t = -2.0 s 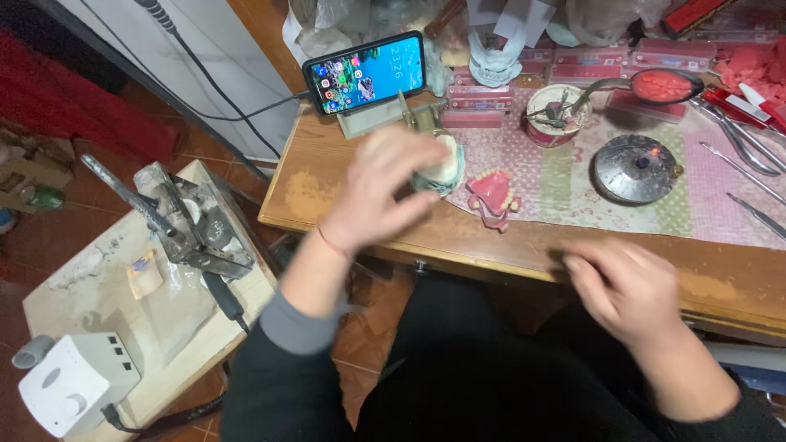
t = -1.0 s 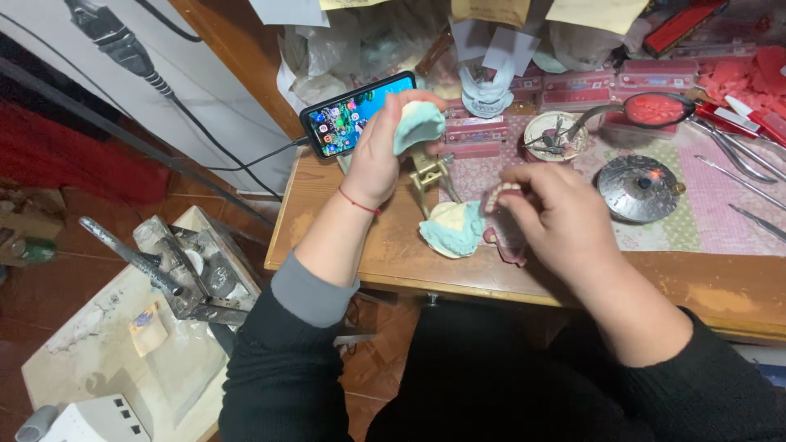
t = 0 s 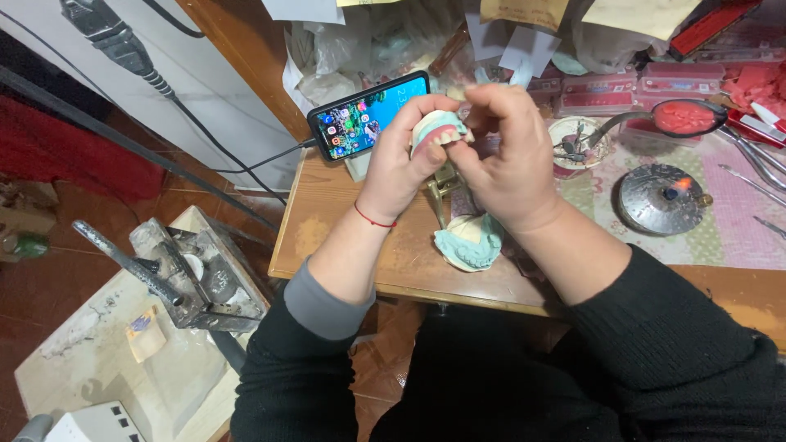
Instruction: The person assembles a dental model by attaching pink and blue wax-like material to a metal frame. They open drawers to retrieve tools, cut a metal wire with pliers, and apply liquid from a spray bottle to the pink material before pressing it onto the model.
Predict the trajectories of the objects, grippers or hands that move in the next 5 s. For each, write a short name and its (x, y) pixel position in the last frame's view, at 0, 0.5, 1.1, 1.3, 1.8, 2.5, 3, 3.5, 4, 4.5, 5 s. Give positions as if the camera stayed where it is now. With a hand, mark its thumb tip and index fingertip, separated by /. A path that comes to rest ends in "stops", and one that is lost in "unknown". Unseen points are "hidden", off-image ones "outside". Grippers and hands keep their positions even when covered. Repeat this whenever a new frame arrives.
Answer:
brass articulator with blue dental casts: (448, 190) (453, 193) (460, 192) (457, 192) (457, 187) (486, 181) (483, 175) (493, 179) stops
pink wax upper denture: (440, 136) (442, 138) (449, 134) (450, 127) (449, 122) (483, 91) (479, 92) (483, 102) stops
U-shaped pink lower denture: (536, 271) (536, 271) (536, 271) (536, 271) (533, 262) (588, 248) (530, 244) (522, 253) (521, 253) (517, 250) (516, 248)
left hand: (444, 152)/(453, 107) (446, 148)/(455, 103) (449, 139)/(447, 108) (440, 132)/(436, 100) (446, 137)/(437, 95) (479, 112)/(472, 77) (481, 122)/(461, 66) (500, 241)/(500, 232) (518, 274)/(514, 249) (487, 236)/(495, 229) (487, 245)/(486, 236)
right hand: (450, 135)/(473, 91) (458, 147)/(466, 116) (466, 151)/(473, 124) (504, 161)/(513, 104) (560, 272)/(544, 256) (605, 265)/(600, 246) (555, 238)/(542, 228) (536, 237)/(517, 231) (533, 233)/(518, 228) (533, 230)/(517, 227) (532, 226)/(517, 222)

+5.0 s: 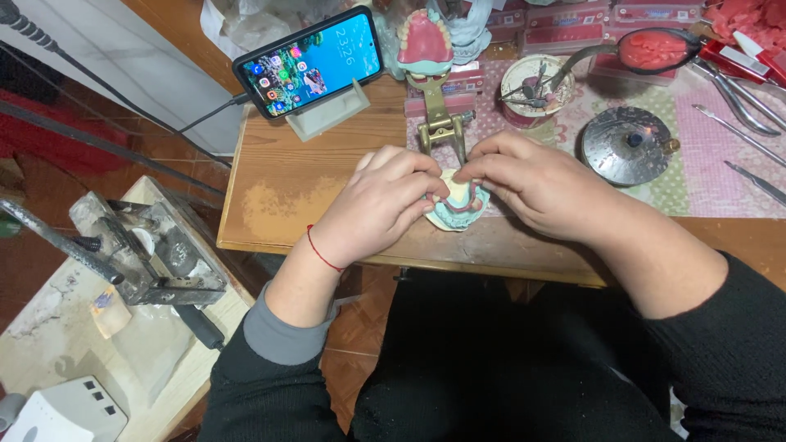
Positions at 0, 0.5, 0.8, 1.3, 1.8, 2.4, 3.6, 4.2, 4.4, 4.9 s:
left hand: (437, 205)/(437, 195) (441, 204)/(438, 195) (440, 202)/(437, 196) (439, 201)/(437, 204) (479, 245)/(468, 215) (476, 212)/(453, 222) (454, 236)/(411, 172) (458, 237)/(419, 174) (464, 244)/(398, 151) (426, 122)/(402, 97)
right hand: (485, 182)/(470, 178) (486, 183)/(471, 176) (490, 185)/(469, 182) (489, 185)/(472, 189) (497, 196)/(481, 186) (509, 197)/(483, 191) (475, 240)/(478, 157) (474, 229)/(471, 168) (472, 227)/(468, 168) (474, 222)/(472, 168)

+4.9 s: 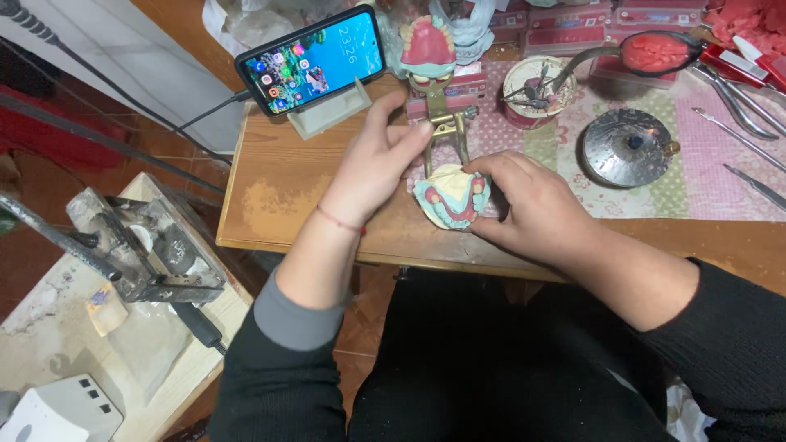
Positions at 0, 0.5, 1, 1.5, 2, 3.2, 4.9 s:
brass articulator with blue dental casts: (442, 130) (436, 126) (444, 170) (452, 170) (463, 170) stops
pink wax upper denture: (427, 43) (423, 37) (397, 93) (407, 118) hidden hidden (407, 121)
U-shaped pink lower denture: (457, 209) (452, 208) (495, 236) (504, 230) stops
round metal alcohol burner: (626, 149) (626, 149) (626, 149) (626, 149) (614, 139) (621, 114) (621, 114)
left hand: (427, 123)/(403, 98) (434, 116)/(393, 79) (429, 180)/(354, 115) (424, 185)/(348, 123) (532, 133)/(572, 7) (528, 139)/(546, 51) (388, 159)/(390, 144)
right hand: (475, 223)/(472, 169) (473, 227)/(469, 169) (521, 245)/(496, 190) (544, 236)/(530, 171) (612, 192)/(661, 131) (672, 215)/(710, 160) (557, 267)/(569, 239)

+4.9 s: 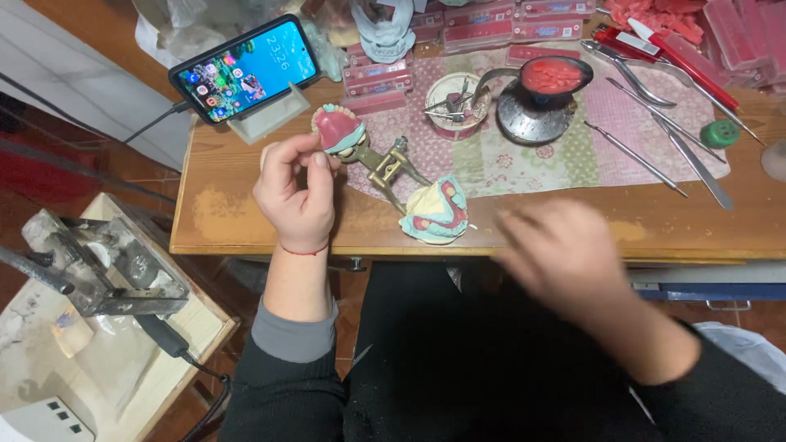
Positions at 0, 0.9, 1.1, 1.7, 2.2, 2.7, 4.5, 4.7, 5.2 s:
wooden drawer with scissors and yellow cutter: hidden (606, 242) (606, 242) (603, 232) (626, 289) (595, 299) stops
wooden drawer with pens and small items: hidden hidden hidden (356, 249) (349, 238) (348, 264) (341, 333) stops
metal wire loop with white tag: hidden hidden hidden hidden hidden hidden (343, 317) (323, 301) (283, 287)
red and black cutting pliers: hidden hidden hidden hidden hidden (653, 288) hidden (666, 247) (631, 270)
right hand: (496, 243)/(504, 215) outside outside (636, 292)/(624, 248) (636, 385)/(609, 351) (708, 324)/(711, 314) unknown

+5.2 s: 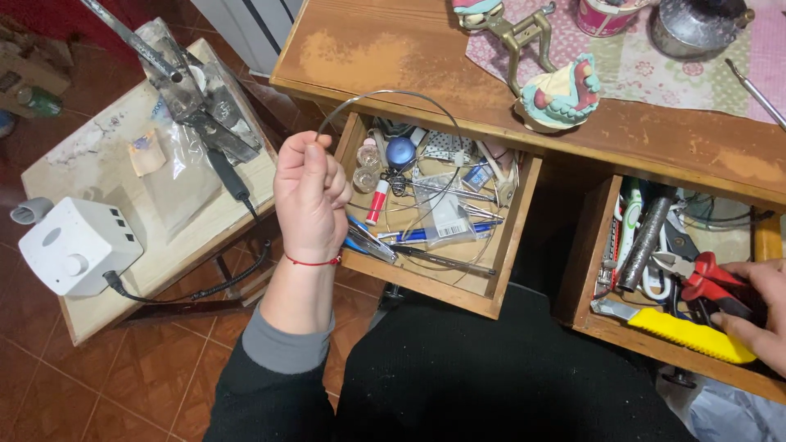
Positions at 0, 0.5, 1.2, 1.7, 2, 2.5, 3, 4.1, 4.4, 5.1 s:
metal wire loop with white tag: (393, 138) (329, 142) (309, 125) (400, 158) (427, 203) (454, 188) stops
thin curved metal wire: (442, 243) (446, 232) (461, 180) (574, 139) (554, 128) (616, 175) (554, 266) (455, 249) (456, 243) (417, 217)
red and black cutting pliers: (710, 280) hidden hidden (695, 276) (695, 276) (695, 276) (695, 276) (709, 284) (705, 282) (575, 253)
left hand: (310, 147)/(319, 142) (246, 157)/(253, 151) (231, 148)/(238, 139) (336, 132)/(345, 128) (382, 157)/(397, 137) (397, 204)/(442, 210) (415, 187)/(424, 158) (443, 250)/(458, 225) (447, 239)/(450, 232) (391, 204)/(407, 179)
right hand: (725, 322)/(728, 271) (511, 205)/(501, 193) (521, 197)/(527, 169) (635, 153)/(650, 103) (652, 132)/(663, 88) (654, 195)/(689, 181) (559, 306)/(556, 297) (737, 320)/(772, 293) (736, 321)/(759, 312) (609, 296)/(580, 265)

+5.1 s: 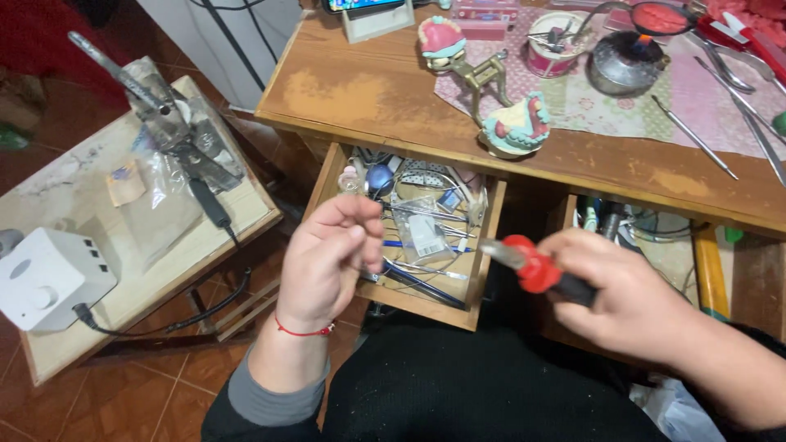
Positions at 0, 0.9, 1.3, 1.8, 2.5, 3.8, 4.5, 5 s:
thin curved metal wire: (387, 239) (429, 234) (431, 232) (434, 240) (441, 246) (325, 80) (402, 276) (455, 290)
red and black cutting pliers: (536, 268) (483, 250) (483, 251) (480, 250) (465, 262) (489, 269) (494, 232) (477, 257)
left hand: (362, 229)/(376, 206) (433, 259)/(455, 223) (434, 259)/(454, 221) (432, 260)/(453, 222) (445, 261)/(450, 264) (387, 103)/(390, 88) (392, 284)/(406, 277) (436, 324)/(440, 323)
right hand: (568, 306)/(540, 278) (521, 284)/(489, 273) (520, 284)/(494, 281) (515, 278)/(502, 266) (490, 265)/(488, 243) (514, 255)/(509, 234) (499, 260)/(500, 250) (504, 281)/(494, 262)

